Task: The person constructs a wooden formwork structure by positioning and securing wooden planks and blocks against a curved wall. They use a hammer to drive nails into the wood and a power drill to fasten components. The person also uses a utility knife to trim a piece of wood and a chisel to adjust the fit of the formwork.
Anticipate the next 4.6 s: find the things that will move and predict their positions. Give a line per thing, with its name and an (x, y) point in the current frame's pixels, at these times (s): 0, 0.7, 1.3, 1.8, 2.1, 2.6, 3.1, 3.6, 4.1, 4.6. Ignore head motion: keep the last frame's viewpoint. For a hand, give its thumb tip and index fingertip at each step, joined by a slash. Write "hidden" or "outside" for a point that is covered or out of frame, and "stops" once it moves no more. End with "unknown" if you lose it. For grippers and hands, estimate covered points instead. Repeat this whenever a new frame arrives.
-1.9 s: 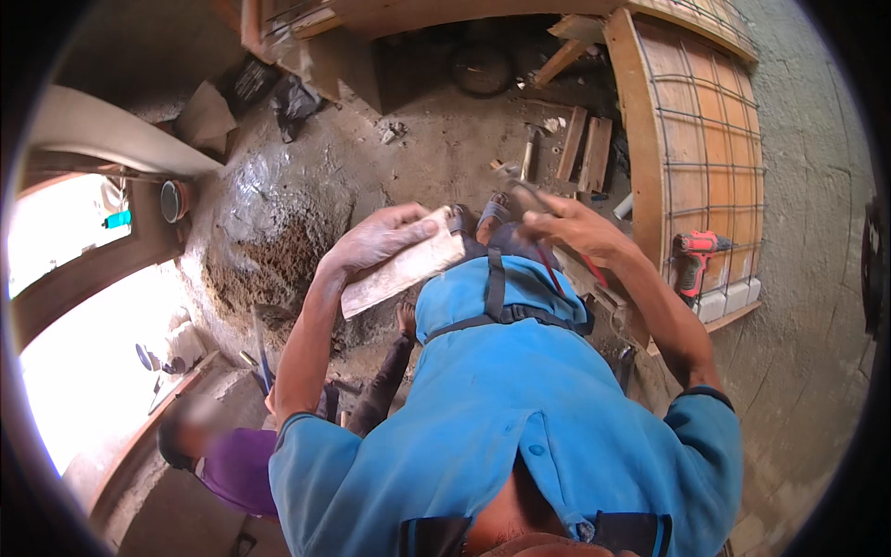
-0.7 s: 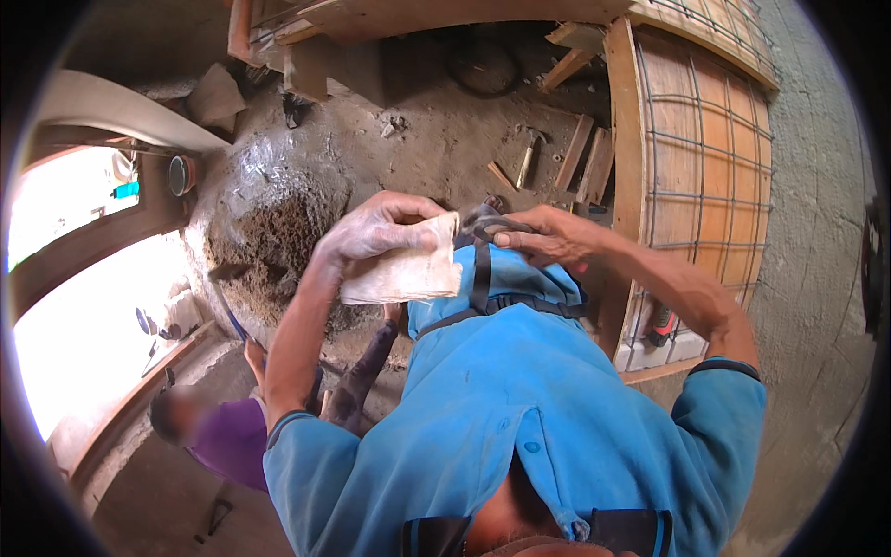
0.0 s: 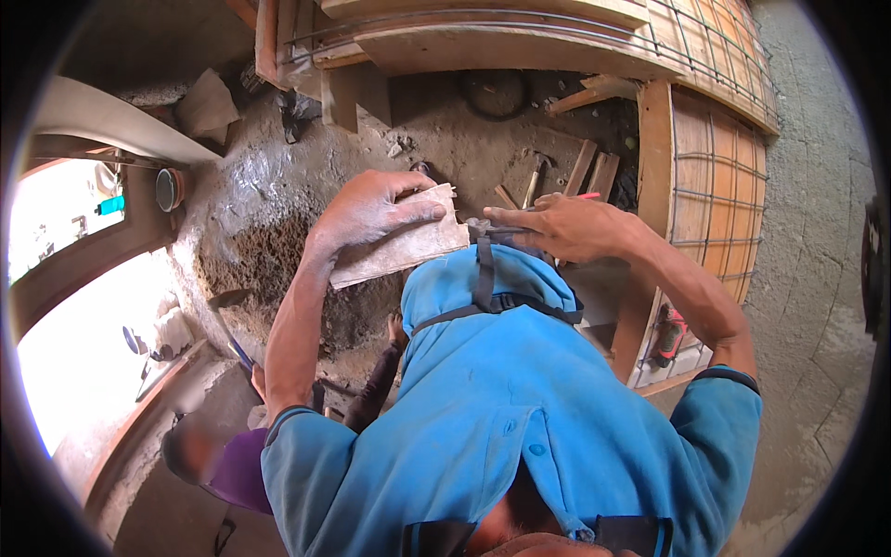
small plywood piece: (404, 242) (328, 176) (333, 153) (328, 152) (332, 123) (324, 98) (322, 82) (327, 79) stops
red-handled pincers: (515, 228) (434, 168) (424, 142) (480, 136) (490, 100) (408, 81) (406, 88) (411, 99) (413, 99) (419, 91)
left hand: (436, 211)/(431, 192) (361, 151)/(365, 134) (341, 113)/(351, 112) (292, 137)/(297, 145) (297, 134)/(298, 137) (298, 115)/(301, 105) (275, 93)/(296, 88) (290, 75)/(295, 84) (294, 71)/(300, 85) (291, 70)/(308, 78)
right hand: (517, 240)/(493, 209) (433, 179)/(419, 154) (436, 144)/(435, 134) (489, 138)/(473, 134) (484, 106)/(483, 100) (394, 91)/(394, 71) (393, 89)/(398, 79) (395, 101)/(400, 98) (397, 98)/(397, 99) (398, 88)/(404, 103)

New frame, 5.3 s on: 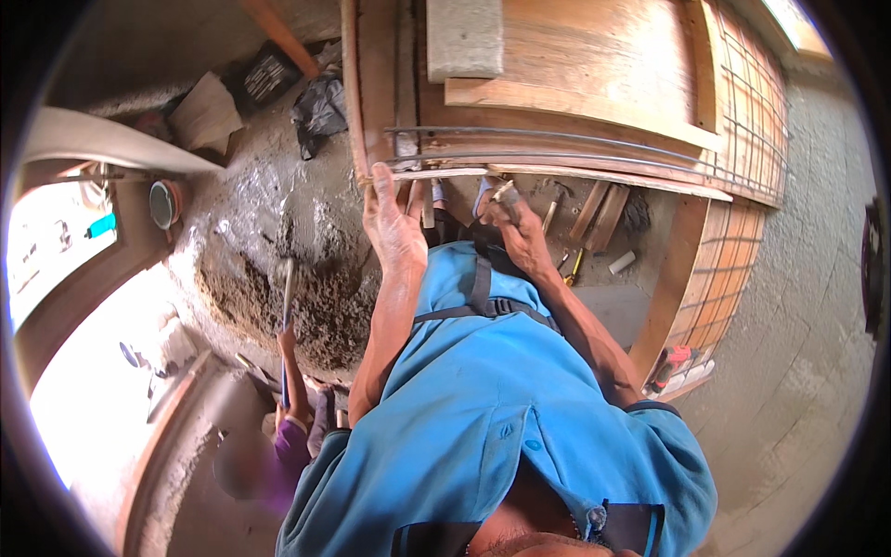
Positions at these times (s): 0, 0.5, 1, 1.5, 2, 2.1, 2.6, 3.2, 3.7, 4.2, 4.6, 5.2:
small plywood piece: (426, 174) (428, 176) (413, 255) (508, 303) (540, 339) (539, 342) (521, 348) (519, 345) (525, 351) (509, 343) (543, 361) (531, 356)
red-handled pincers: (510, 207) (495, 216) (508, 236) (581, 299) (620, 314) (623, 315) (584, 311) (593, 319) (592, 313) (578, 303) (594, 320) (594, 315)
left hand: (379, 170)/(380, 164) (367, 174)/(372, 163) (362, 230)/(386, 200) (515, 285)/(502, 265) (561, 317)/(553, 290) (561, 321)/(556, 294) (540, 330)/(537, 292) (540, 331)/(542, 295) (546, 340)/(548, 307) (532, 326)/(503, 323) (561, 354)/(550, 342) (546, 344)/(528, 332)
right hand: (496, 211)/(490, 206) (491, 220)/(488, 202) (516, 241)/(503, 233) (579, 304)/(583, 293) (624, 332)/(618, 319) (632, 332)/(622, 318) (600, 333)/(585, 323) (610, 338)/(589, 325) (600, 324)/(592, 304) (593, 310)/(597, 300) (599, 335)/(597, 325) (602, 324)/(585, 312)

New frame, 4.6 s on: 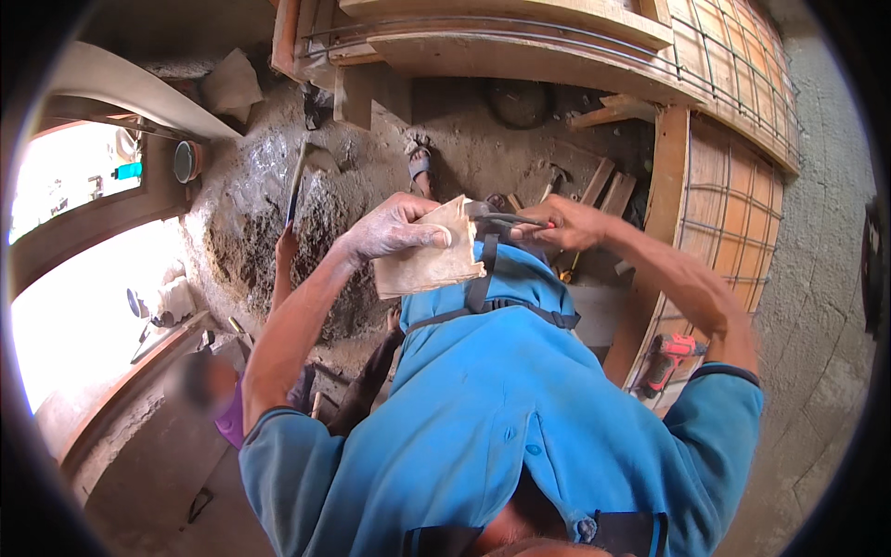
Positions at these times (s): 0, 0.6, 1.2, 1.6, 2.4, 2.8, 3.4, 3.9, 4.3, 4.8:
small plywood piece: (432, 253) (422, 249) (399, 242) (409, 252) (417, 259) (447, 244) (406, 248) (409, 251) (411, 250) (417, 263)
red-handled pincers: (518, 221) (521, 218) (517, 231) (519, 234) (523, 238) (524, 235) (519, 236) (517, 249) (517, 252) (522, 260)
left hand: (448, 238)/(450, 237) (432, 226)/(425, 225) (427, 234)/(407, 219) (439, 243)/(413, 229) (446, 256)/(417, 240) (440, 231)/(438, 218) (441, 240)/(422, 231) (444, 247)/(419, 233) (445, 245)/(422, 232) (449, 258)/(429, 245)
right hand: (522, 238)/(528, 235) (530, 228)/(511, 216) (534, 251)/(516, 213) (530, 250)/(512, 215) (537, 249)/(528, 227) (500, 248)/(513, 243) (528, 253)/(501, 224) (529, 261)/(502, 231) (532, 259)/(503, 234) (529, 266)/(536, 254)

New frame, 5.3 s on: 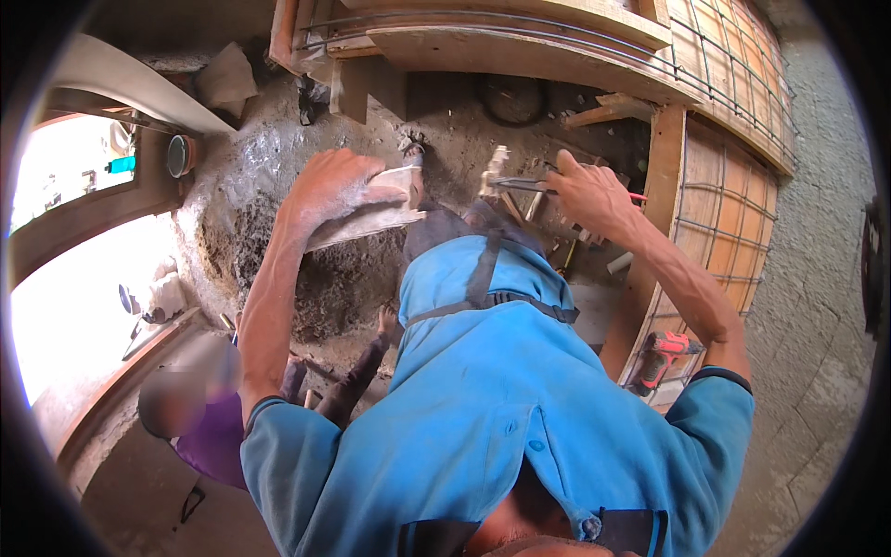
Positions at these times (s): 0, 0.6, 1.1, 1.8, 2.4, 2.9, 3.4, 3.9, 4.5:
small plywood piece: (369, 212) (372, 204) (378, 209) (403, 219) (379, 224) (389, 226) (394, 243) (399, 237) (415, 182)
red-handled pincers: (543, 185) (515, 174) (513, 201) (504, 221) (496, 231) (499, 236) (501, 255) (497, 256) (514, 175)
left hand: (405, 200)/(374, 190) (389, 184)/(389, 174) (397, 190)/(389, 178) (427, 201)/(418, 188) (407, 206)/(400, 201) (417, 209)/(408, 205) (426, 228)/(417, 226) (428, 215)/(414, 211) (418, 147)/(439, 158)
right hand: (549, 202)/(546, 191) (515, 203)/(484, 176) (525, 212)/(496, 182) (500, 234)/(489, 216) (499, 243)/(475, 221) (508, 244)/(480, 224) (506, 261)/(479, 247) (500, 260)/(478, 243) (498, 180)/(489, 193)

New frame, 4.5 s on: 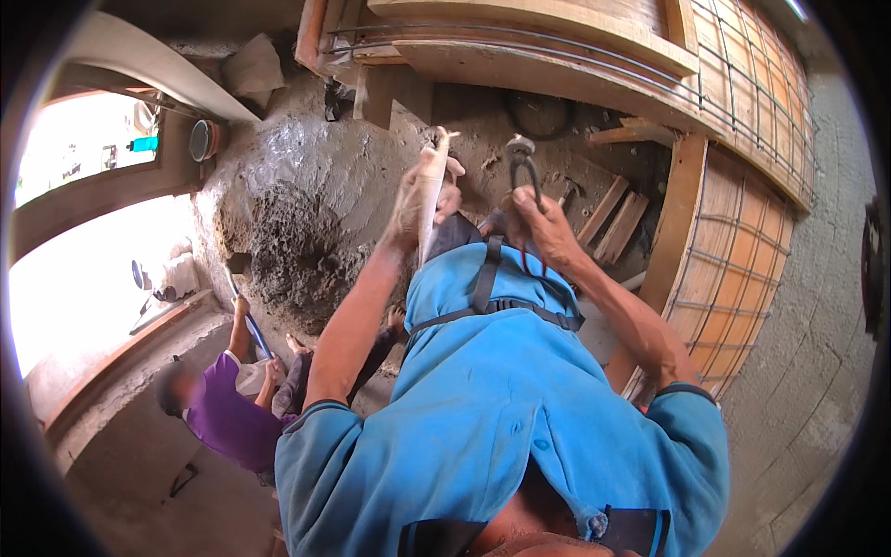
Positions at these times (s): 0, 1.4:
small plywood piece: (432, 195) (367, 149)
red-handled pincers: (529, 195) (470, 155)
left hand: (436, 161)/(457, 173) (378, 130)/(383, 126)
right hand: (512, 199)/(503, 211) (465, 174)/(441, 151)

